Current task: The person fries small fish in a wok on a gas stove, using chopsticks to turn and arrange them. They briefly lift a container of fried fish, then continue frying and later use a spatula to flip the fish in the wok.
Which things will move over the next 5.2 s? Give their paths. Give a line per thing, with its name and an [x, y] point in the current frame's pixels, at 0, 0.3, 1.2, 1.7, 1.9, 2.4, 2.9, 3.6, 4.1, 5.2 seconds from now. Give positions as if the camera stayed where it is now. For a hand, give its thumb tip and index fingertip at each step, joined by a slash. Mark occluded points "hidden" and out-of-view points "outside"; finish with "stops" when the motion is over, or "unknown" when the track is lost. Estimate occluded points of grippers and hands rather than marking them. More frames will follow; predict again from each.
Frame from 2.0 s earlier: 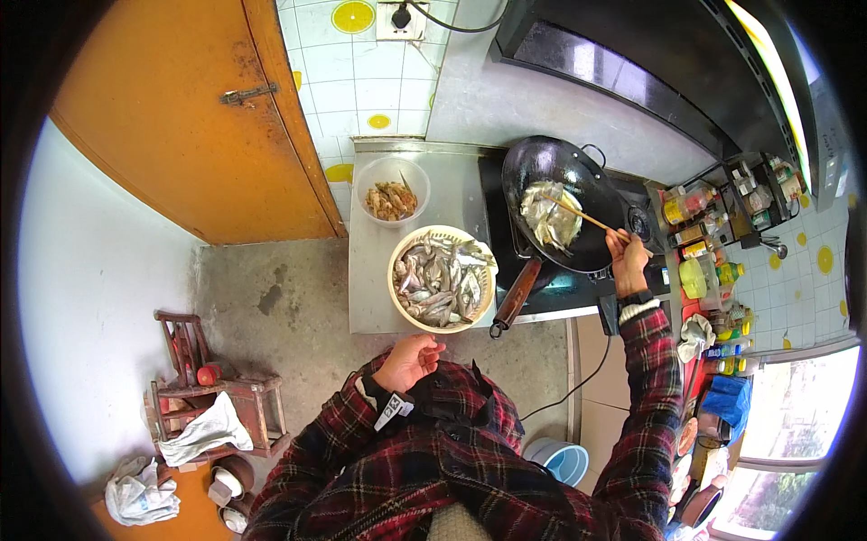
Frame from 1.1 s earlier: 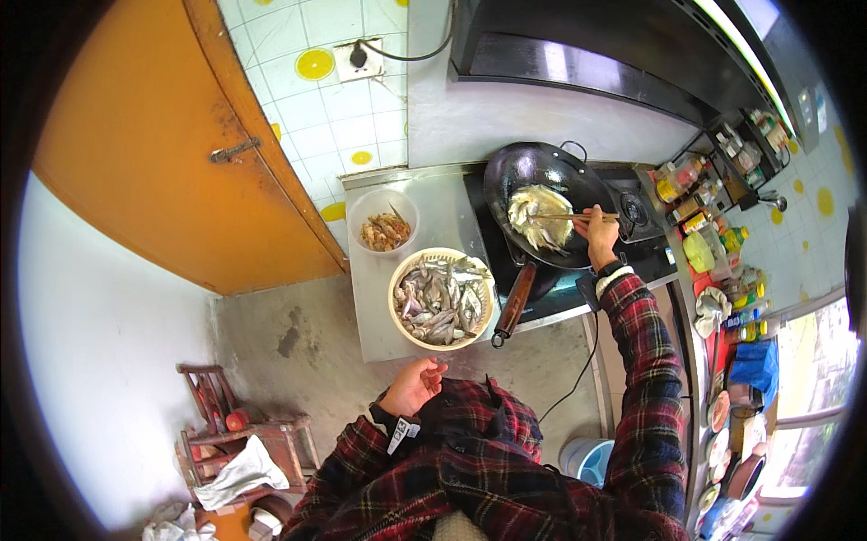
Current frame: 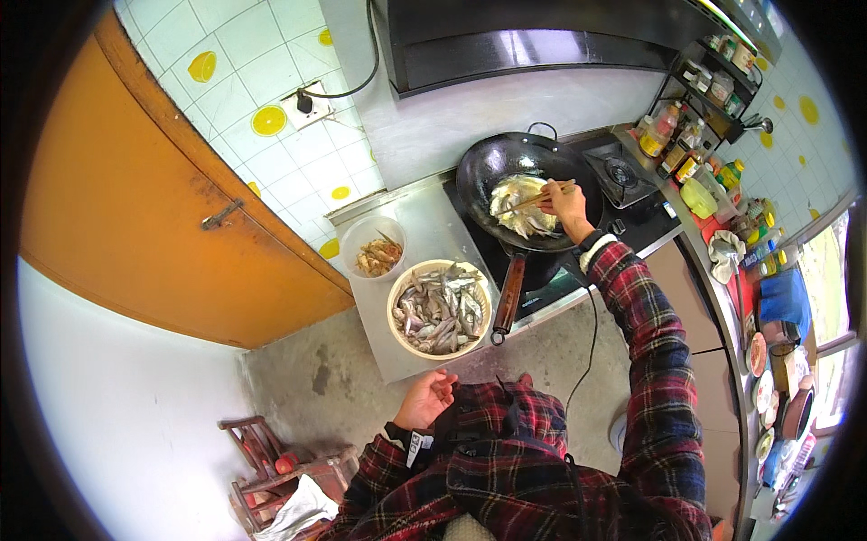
wooden chopsticks: [538, 199] [556, 201] [587, 216] [592, 211] [581, 203] [606, 207] [637, 225] [627, 221] [625, 213] [555, 309]
left hand: [440, 376]/[442, 374] [440, 375]/[444, 373] [447, 374]/[449, 371] [456, 373]/[458, 373] [468, 374]/[473, 374] [506, 354]/[486, 338] [488, 320]/[471, 323] [497, 315]/[480, 320] [498, 317]/[481, 319] [555, 308]/[566, 312]
right hand: [550, 179]/[544, 190] [575, 180]/[567, 190] [598, 197]/[591, 208] [610, 198]/[603, 205] [594, 191]/[588, 197] [627, 196]/[614, 202] [671, 228]/[654, 226] [666, 224]/[648, 222] [669, 222]/[650, 219] [604, 259]/[606, 250]

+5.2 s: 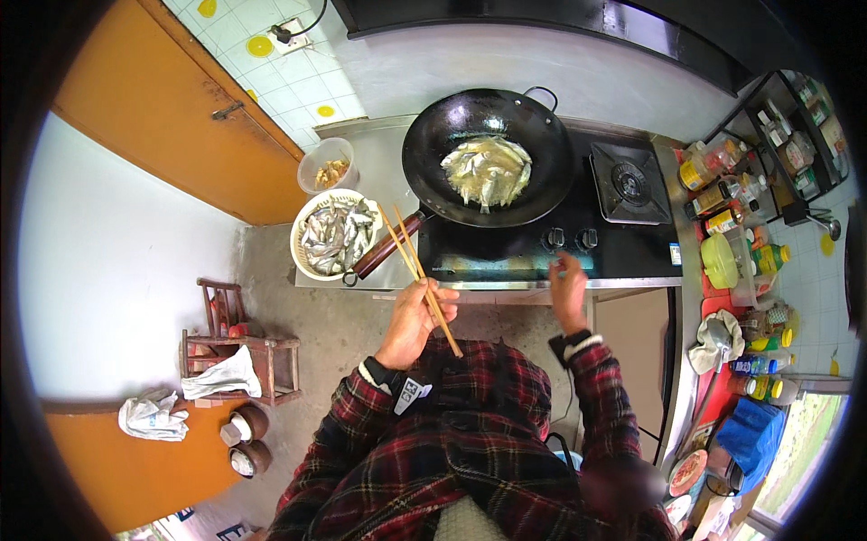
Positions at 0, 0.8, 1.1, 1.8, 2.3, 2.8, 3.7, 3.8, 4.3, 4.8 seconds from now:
wooden chopsticks: [421, 280] [426, 290] [435, 284] [512, 264] [538, 206] [507, 201] [538, 192] [537, 193] [555, 183] [542, 177]
left hand: [421, 279]/[435, 289] [427, 295]/[443, 304] [441, 287]/[455, 296] [441, 290]/[462, 289] [356, 294]/[373, 286] [356, 287]/[363, 276] [362, 287]/[367, 272] stops
right hand: [551, 263]/[560, 255] [554, 228]/[554, 250] [517, 287]/[518, 276] [542, 289]/[535, 286] [555, 197]/[546, 198] [524, 190]/[520, 192] [547, 181]/[543, 186] [544, 182]/[541, 187] [556, 177]/[555, 177] [552, 170]/[548, 172]

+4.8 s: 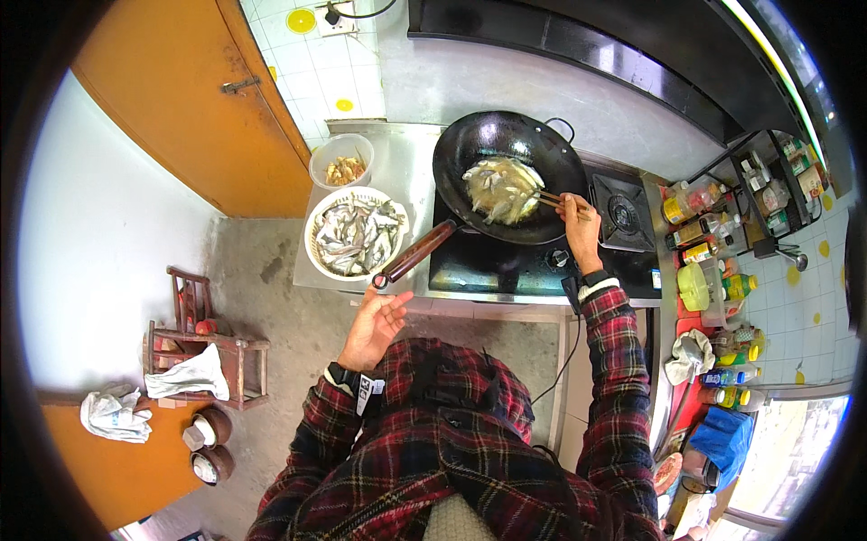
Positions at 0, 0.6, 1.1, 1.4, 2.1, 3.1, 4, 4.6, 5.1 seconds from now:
wooden chopsticks: [558, 202] [568, 204] [535, 189] [538, 192] [512, 194] [522, 176] [521, 164] [517, 152] [507, 152]
left hand: [387, 297]/[383, 278] [387, 297]/[384, 279] [387, 297]/[385, 280] [387, 296]/[386, 278] [386, 295]/[386, 276] [384, 297]/[386, 275] [377, 295]/[381, 274] [370, 293]/[378, 276] [363, 301]/[368, 280]
right hand: [569, 197]/[563, 197] [577, 196]/[571, 198] [543, 187]/[542, 187] [548, 183]/[545, 187] [525, 183]/[518, 187] [524, 163]/[524, 168] [518, 151]/[516, 160] [524, 141]/[520, 150] [513, 138]/[514, 145]

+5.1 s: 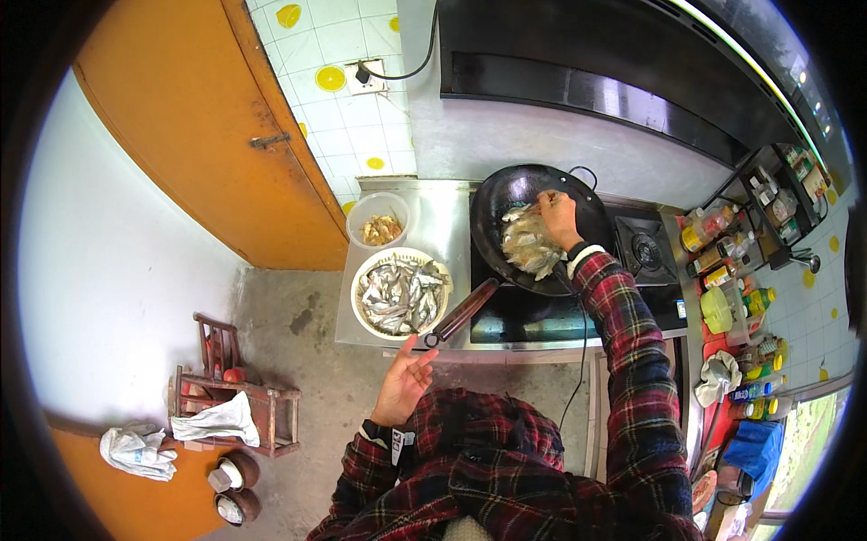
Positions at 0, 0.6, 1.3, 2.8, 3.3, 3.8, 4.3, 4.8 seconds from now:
wooden chopsticks: [536, 204] [587, 214] [592, 219] [599, 251] [583, 264] [588, 255] [567, 243] [572, 243]
left hand: [412, 357]/[414, 337] [419, 357]/[422, 337] [427, 342]/[431, 331] [429, 311]/[438, 308] [430, 313]/[439, 310] [456, 318]/[450, 323] [474, 337]/[464, 340] [473, 335]/[464, 339]
right hand: [541, 191]/[542, 197] [594, 201]/[590, 205] [603, 210]/[599, 213] [612, 237]/[604, 242] [598, 247]/[589, 256] [606, 238]/[596, 247] [584, 229]/[575, 236] [586, 230]/[576, 236]

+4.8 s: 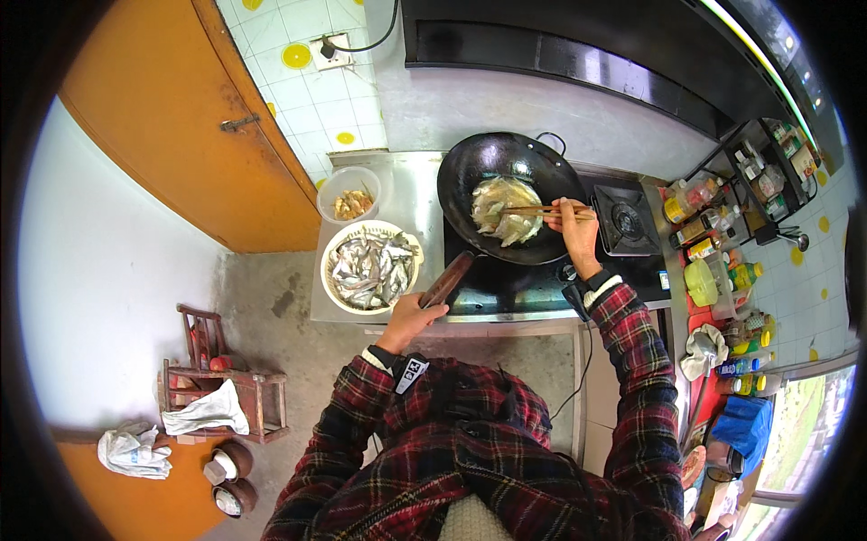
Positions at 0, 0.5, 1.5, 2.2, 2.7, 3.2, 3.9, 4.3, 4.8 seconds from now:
wooden chopsticks: [547, 211] [558, 215] [542, 219] [548, 230] [538, 220] [535, 216] [524, 215] [549, 216] [551, 230]
right hand: [561, 197]/[551, 204] [574, 203]/[566, 209] [556, 198]/[548, 209] [559, 216]/[553, 223] [552, 209]/[544, 213] [548, 201]/[541, 208] [535, 202]/[529, 210] [561, 200]/[556, 211] [562, 210]/[559, 221]

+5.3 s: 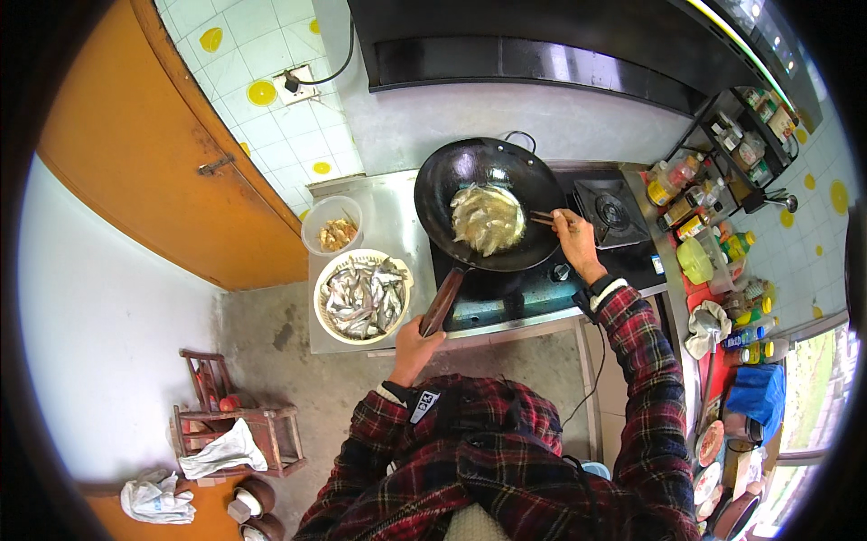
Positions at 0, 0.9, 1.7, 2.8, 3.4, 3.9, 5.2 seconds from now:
wooden chopsticks: [558, 220] [575, 244] [572, 268] [570, 280] [547, 382] [574, 385] [567, 340]
left hand: [444, 333]/[434, 326] [429, 333]/[417, 318] [425, 333]/[414, 318] [387, 333]/[376, 320] [451, 452]/[458, 447] [433, 417]/[440, 414] [393, 318]/[400, 321]
right hand: [556, 213]/[555, 216] [602, 246]/[586, 241] [604, 278]/[590, 270] [602, 298]/[588, 289] [588, 391]/[574, 387] [610, 403]/[597, 396] [601, 372]/[591, 360]

